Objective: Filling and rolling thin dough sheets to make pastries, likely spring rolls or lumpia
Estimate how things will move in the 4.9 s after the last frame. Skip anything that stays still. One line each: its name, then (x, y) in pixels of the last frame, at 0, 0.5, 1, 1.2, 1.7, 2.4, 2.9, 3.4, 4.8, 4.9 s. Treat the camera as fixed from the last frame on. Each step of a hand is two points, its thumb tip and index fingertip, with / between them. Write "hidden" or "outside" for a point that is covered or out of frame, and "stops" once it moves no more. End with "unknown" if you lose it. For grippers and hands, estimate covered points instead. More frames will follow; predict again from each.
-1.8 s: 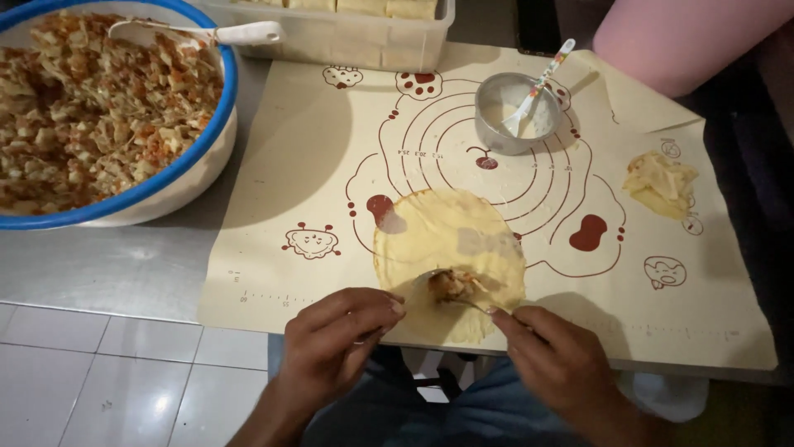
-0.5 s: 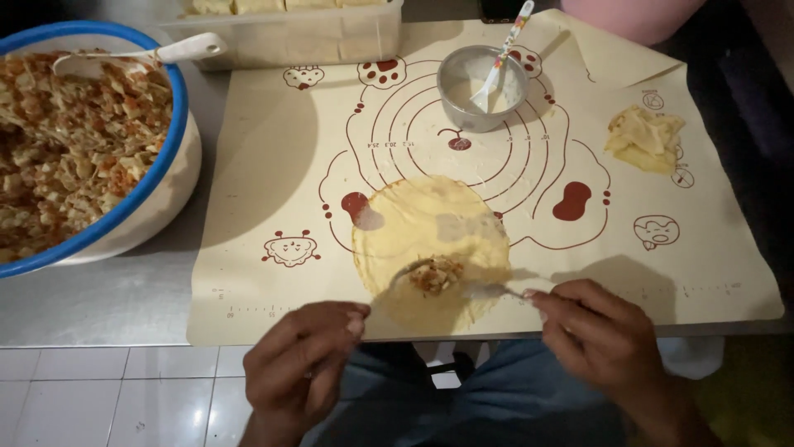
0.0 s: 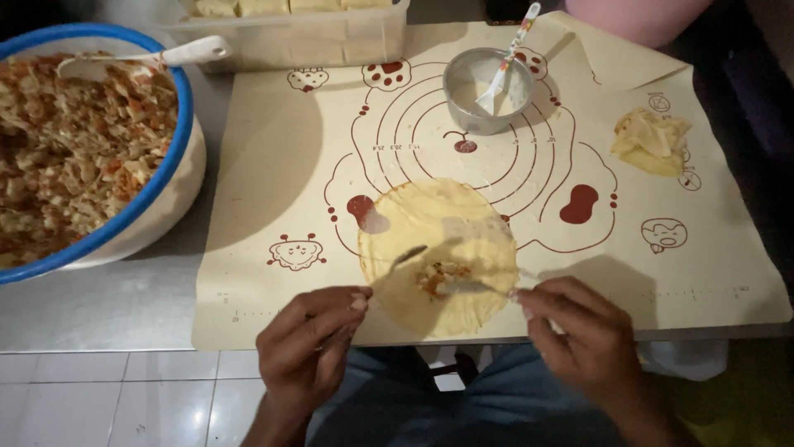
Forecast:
large metal spoon: (383, 278) (371, 284) (304, 275) (133, 237) (51, 213) (70, 221) (82, 226) stops
slim metal spoon: (494, 291) (476, 271) (477, 243) (302, 162) (155, 177) stops
thin dough wrapper with filling (spring roll): (437, 257) (437, 257) (437, 257) (437, 257) (437, 257) (437, 271) (435, 276) (426, 273) (435, 239) (440, 241)
left hand: (358, 317)/(360, 310) (338, 330)/(344, 320) (235, 363)/(269, 334) (93, 303)/(104, 292) (35, 303)/(79, 234) (508, 251)/(532, 250) (484, 238)/(493, 251) (464, 235)/(467, 241) (397, 224)/(401, 202) (402, 216)/(413, 194)
right hand: (529, 309)/(515, 294) (502, 285)/(491, 270) (490, 255)/(488, 258) (324, 168)/(312, 164) (236, 205)/(211, 157) (548, 296)/(558, 266) (492, 294)/(513, 284) (464, 301)/(480, 302) (440, 323)/(434, 313) (450, 318)/(443, 306)

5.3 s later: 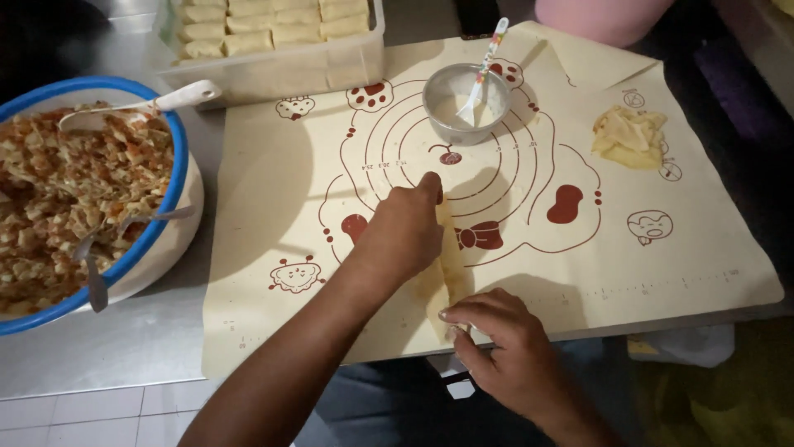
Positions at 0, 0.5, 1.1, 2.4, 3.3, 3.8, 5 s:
left hand: (417, 226)/(430, 208) (471, 214)/(489, 166) (351, 151)/(350, 133) (379, 223)/(392, 216) (358, 187)/(378, 173) (357, 184)/(378, 168) (353, 172)/(374, 153)
right hand: (454, 331)/(445, 315) (493, 312)/(481, 302) (443, 235)/(441, 228) (455, 225)/(444, 211) (510, 149)/(496, 127) (523, 207)/(472, 191) (487, 185)/(423, 189)

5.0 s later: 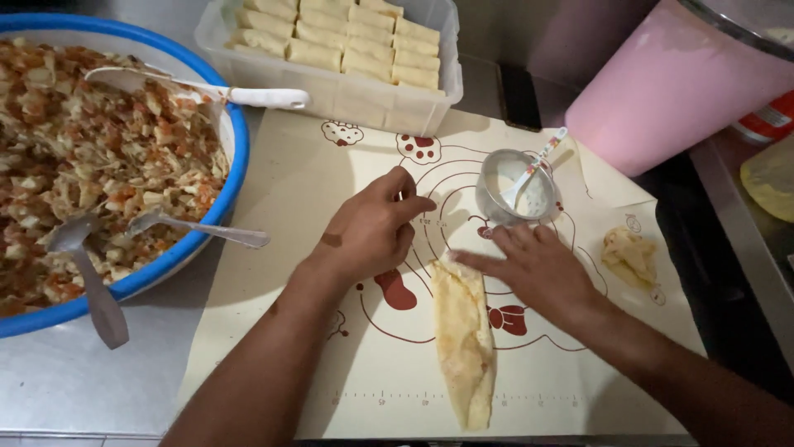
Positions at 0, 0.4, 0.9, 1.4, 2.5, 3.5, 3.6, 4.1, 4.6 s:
left hand: (402, 220)/(427, 207) (402, 223)/(430, 207) (391, 203)/(414, 187) (366, 189)/(388, 169) (373, 198)/(396, 179) (370, 202)/(394, 184) stops
right hand: (514, 264)/(453, 251) (482, 250)/(429, 246) (496, 233)/(459, 212) (475, 259)/(450, 233) (445, 261)/(410, 261) (485, 257)/(430, 249) (483, 249)/(431, 237) (482, 250)/(447, 228) (559, 217)/(528, 203)

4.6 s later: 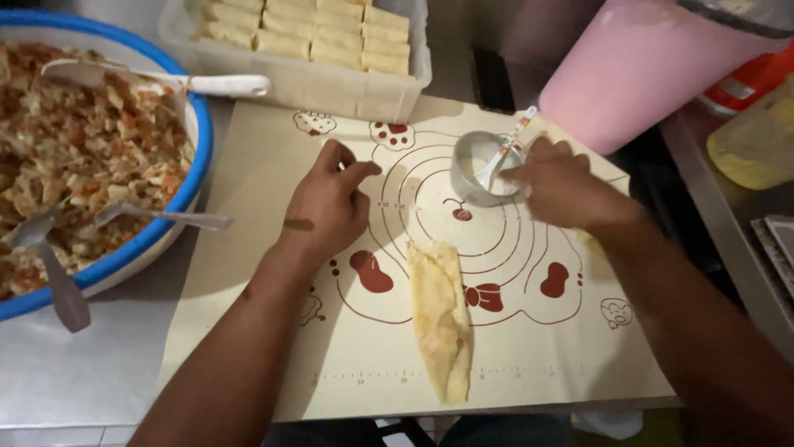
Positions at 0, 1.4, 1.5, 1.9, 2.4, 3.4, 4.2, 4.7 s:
thin dough wrapper with filling (spring roll): (440, 320) (440, 320) (440, 320) (440, 320) (440, 315) (440, 298) (442, 304) (442, 297)
left hand: (352, 192)/(373, 172) (351, 191)/(373, 171) (352, 188)/(374, 169) (416, 210)/(417, 212) (449, 403)/(447, 400) (435, 310)/(429, 302) (447, 344)/(461, 317) (442, 335)/(453, 325)
right hand: (534, 198)/(505, 186) (469, 235)/(424, 222) (493, 246)/(437, 228) (524, 296)/(492, 295) (465, 399)/(464, 389) (478, 322)/(471, 326) (460, 340)/(457, 315) (463, 337)/(457, 334)

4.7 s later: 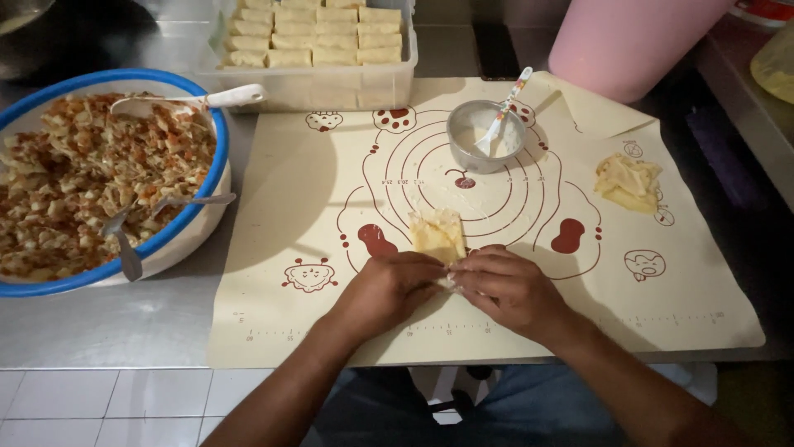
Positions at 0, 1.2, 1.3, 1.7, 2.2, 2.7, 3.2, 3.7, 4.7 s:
thin dough wrapper with filling (spring roll): (442, 256) (444, 263) (445, 261) (441, 247) (440, 251) (443, 246) (440, 244) (444, 246) (439, 227)
left hand: (436, 286)/(445, 276) (437, 301)/(446, 284) (436, 297)/(443, 281) (436, 271)/(437, 261) (436, 285)/(441, 268) (432, 266)/(436, 247) (430, 260)/(435, 249) (428, 259)/(431, 240) (427, 240)/(439, 216)
right hand: (458, 288)/(450, 284) (465, 302)/(460, 283) (465, 298)/(461, 279) (455, 280)/(444, 259) (458, 285)/(445, 261) (465, 268)/(458, 244) (452, 270)/(442, 244) (454, 264)/(446, 234) (454, 240)/(443, 211)

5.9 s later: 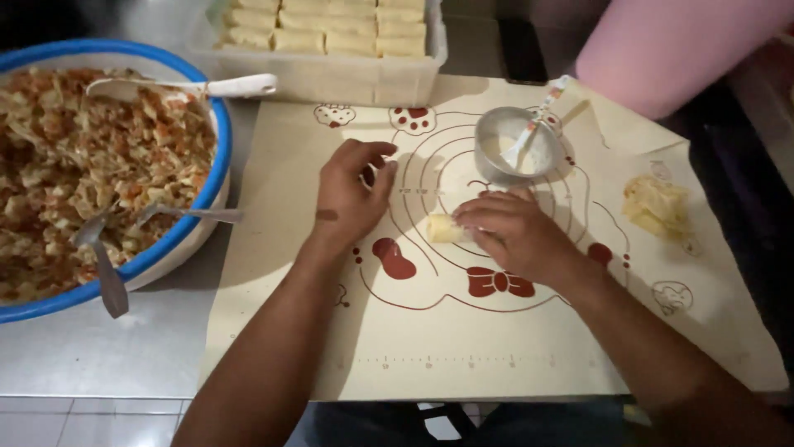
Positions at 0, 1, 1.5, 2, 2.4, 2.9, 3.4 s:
thin dough wrapper with filling (spring roll): (452, 228) (452, 218) (457, 16) outside outside outside outside
left hand: (392, 162)/(394, 149) (382, 150)/(385, 132) (398, 156)/(402, 137) (410, 166)/(415, 139) (402, 162)/(407, 134) (402, 160)/(405, 130) (427, 177)/(413, 191)
right hand: (473, 232)/(456, 227) (459, 208)/(445, 198) (461, 20)/outside outside outside outside (610, 26)/(606, 10)

